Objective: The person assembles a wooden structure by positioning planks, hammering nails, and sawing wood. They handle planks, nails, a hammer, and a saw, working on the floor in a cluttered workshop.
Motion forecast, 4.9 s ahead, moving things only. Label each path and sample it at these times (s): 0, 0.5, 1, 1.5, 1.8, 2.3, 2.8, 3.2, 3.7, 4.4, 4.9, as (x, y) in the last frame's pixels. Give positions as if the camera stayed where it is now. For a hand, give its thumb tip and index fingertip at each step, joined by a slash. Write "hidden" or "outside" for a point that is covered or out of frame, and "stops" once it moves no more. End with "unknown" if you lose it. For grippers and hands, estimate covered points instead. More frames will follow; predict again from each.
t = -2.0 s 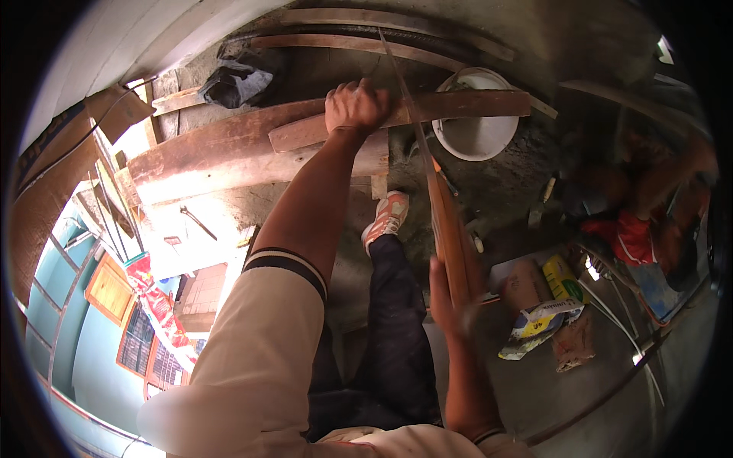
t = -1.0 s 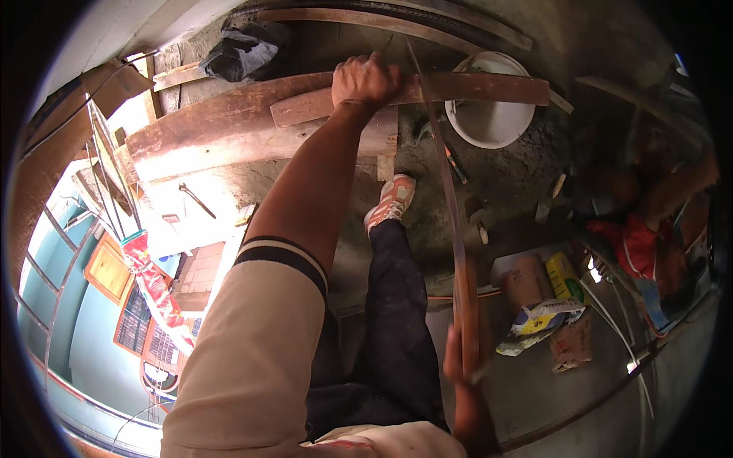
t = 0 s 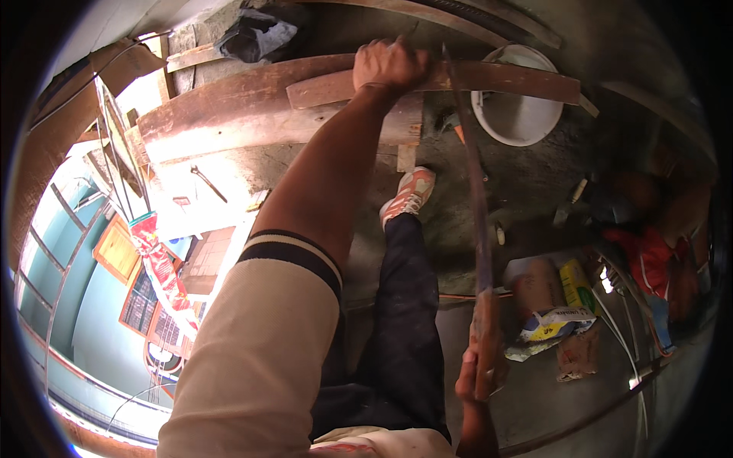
hand saw with wooden handle: (481, 235) (481, 206) (472, 164) (467, 110) (479, 233) (479, 203) (479, 103) (486, 192) (473, 177) (470, 196) (471, 218)
right hand: (467, 337)/(487, 308) (466, 302)/(483, 273) (471, 264)/(480, 253) (463, 200)/(474, 189) (469, 328)/(485, 302) (482, 289)/(493, 259) (481, 224)/(489, 204) (480, 255)/(490, 232) (461, 255)/(474, 232) (463, 275)/(476, 259) (461, 295)/(483, 271)

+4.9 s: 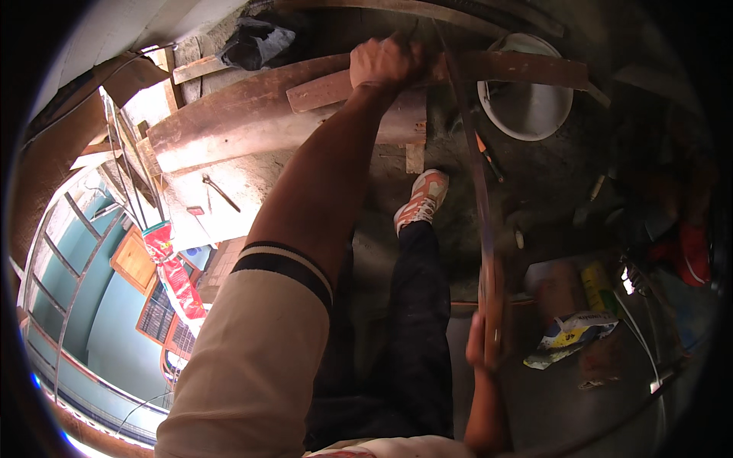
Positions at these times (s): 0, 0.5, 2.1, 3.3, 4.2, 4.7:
hand saw with wooden handle: (483, 218) (485, 245) (466, 121) (471, 179) (476, 208) (467, 184)
left hand: (422, 43)/(403, 37) (418, 44)/(399, 39) (414, 48)/(397, 48) (411, 45)/(397, 44) stops
right hand: (475, 301)/(498, 274) (475, 308)/(487, 288) (470, 231)/(482, 218) (468, 259)/(477, 241) (471, 264)/(481, 246) (463, 262)/(473, 241)

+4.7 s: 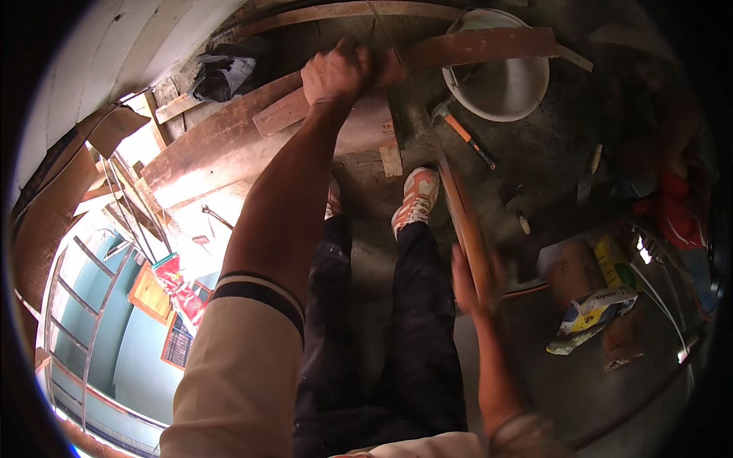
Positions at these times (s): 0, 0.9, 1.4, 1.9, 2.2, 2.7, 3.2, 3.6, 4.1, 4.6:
hand saw with wooden handle: (448, 177) (480, 286) (514, 293) (493, 266) (493, 231) hidden hidden hidden hidden hidden
shorter reddish-brown wood piece: (322, 94) (317, 88) (315, 66) (334, 71) (306, 73) outside outside stops
longer reddish-brown wood piece: (481, 45) (487, 86) (487, 86) (487, 86) (487, 86) (487, 86) (481, 72) (525, 87) (357, 97) (359, 121)
left hand: (361, 49)/(351, 48) (350, 45)/(343, 45) (331, 36)/(321, 30) (380, 81)/(389, 48) (378, 37)/(387, 27) outside (283, 46)/(284, 35) (244, 65)/(249, 57) (231, 66)/(230, 59) (279, 64)/(273, 51)
right hand: (455, 259)/(462, 236) (481, 348)/(493, 326) (481, 353)/(500, 342) (490, 267)/(502, 262) (487, 254)/(495, 249) (520, 110)/(525, 102) (456, 81)/(483, 60) (533, 88)/(525, 76) (377, 135)/(389, 71) (373, 140)/(384, 86)

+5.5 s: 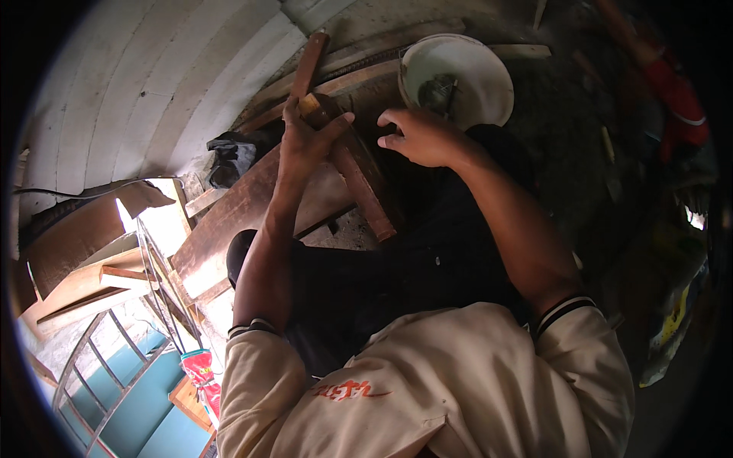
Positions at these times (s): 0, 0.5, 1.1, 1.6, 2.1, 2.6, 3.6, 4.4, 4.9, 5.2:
longer reddish-brown wood piece: (353, 167) (354, 165) (354, 163) (355, 162) (348, 158) (286, 157) (337, 122) (316, 125) (317, 137) (318, 139)
left hand: (346, 117)/(310, 100) (328, 124)/(314, 135) (355, 170)/(351, 171) (311, 133)/(320, 147) (381, 182)/(338, 169) (260, 177)/(288, 154) (341, 171)/(298, 139) (321, 169)/(294, 137) (317, 173)/(296, 145) (321, 171)/(301, 147)
right hand: (379, 141)/(383, 125) (372, 145)/(383, 138) (362, 161)/(370, 143) (550, 144)/(551, 141) (520, 258)/(522, 262) (522, 276)/(523, 282) (532, 257)/(534, 261) (499, 221)/(507, 210) (500, 201)/(504, 191) (525, 195)/(523, 190)

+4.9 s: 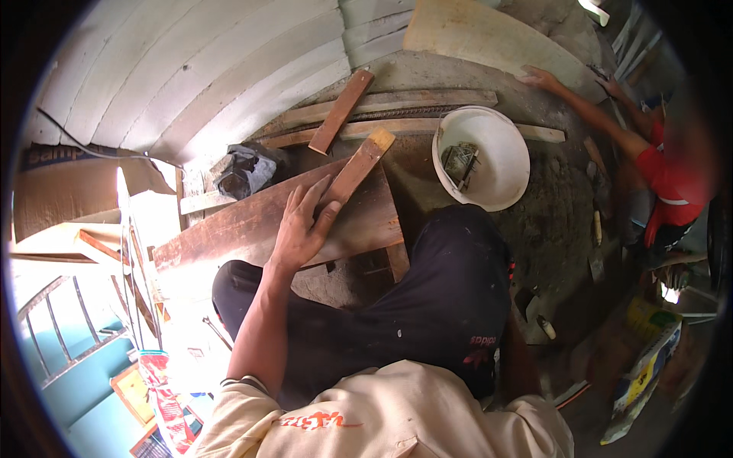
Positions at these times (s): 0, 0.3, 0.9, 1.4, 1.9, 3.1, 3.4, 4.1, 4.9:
longer reddish-brown wood piece: (349, 177) (350, 179) (353, 177) (353, 204) stops
claw hammer with orange handle: hidden (542, 235) (464, 191) (490, 279) stops
wide pale wooden board: (504, 44) (504, 44) (504, 44) (504, 44) (462, 48) (375, 77) (353, 76) (258, 209) (274, 198)
left hand: (341, 212)/(325, 179) (344, 211)/(329, 182) (344, 207)/(330, 180) (351, 164)/(331, 150) (353, 64)/(353, 37) (324, 130)/(328, 112) (301, 184)/(298, 165) (195, 272)/(191, 266) (228, 257)/(254, 223)
right hand: (490, 269)/(495, 260) (523, 270)/(520, 264) (474, 214)/(484, 203) (495, 306)/(502, 298) (484, 310)/(491, 298) (521, 85)/(517, 82) (550, 91)/(542, 83) (405, 166)/(412, 125) (367, 203)/(373, 161)

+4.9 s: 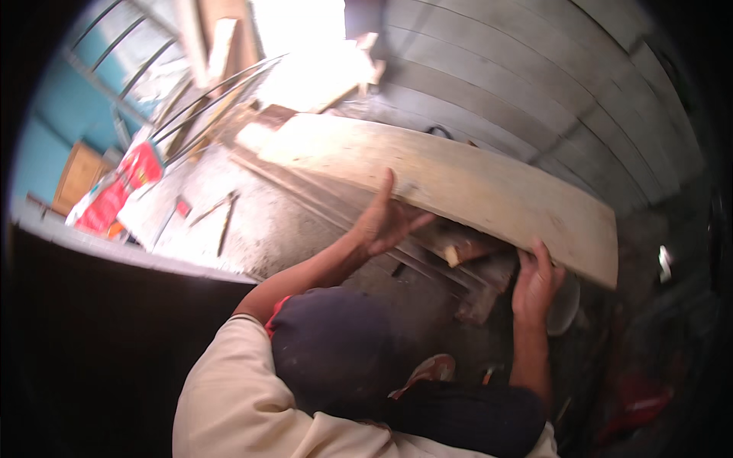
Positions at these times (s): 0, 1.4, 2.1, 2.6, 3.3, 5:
longer reddish-brown wood piece: (475, 250) (485, 283) (486, 272) (489, 275) (484, 278) (484, 284)
wide pale wooden board: (458, 183) (415, 191) (454, 205) (445, 207) (443, 209) (437, 212)
left hand: (396, 172)/(418, 180) (312, 158)/(324, 157) (518, 178)/(504, 170) (519, 197)/(502, 190) (521, 201)/(507, 194) (526, 207)/(511, 198)
right hand: (538, 240)/(549, 225) (467, 319)/(473, 310) (459, 313)/(504, 287) (465, 309)/(508, 289) (454, 310)/(503, 289) (456, 309)/(506, 289)

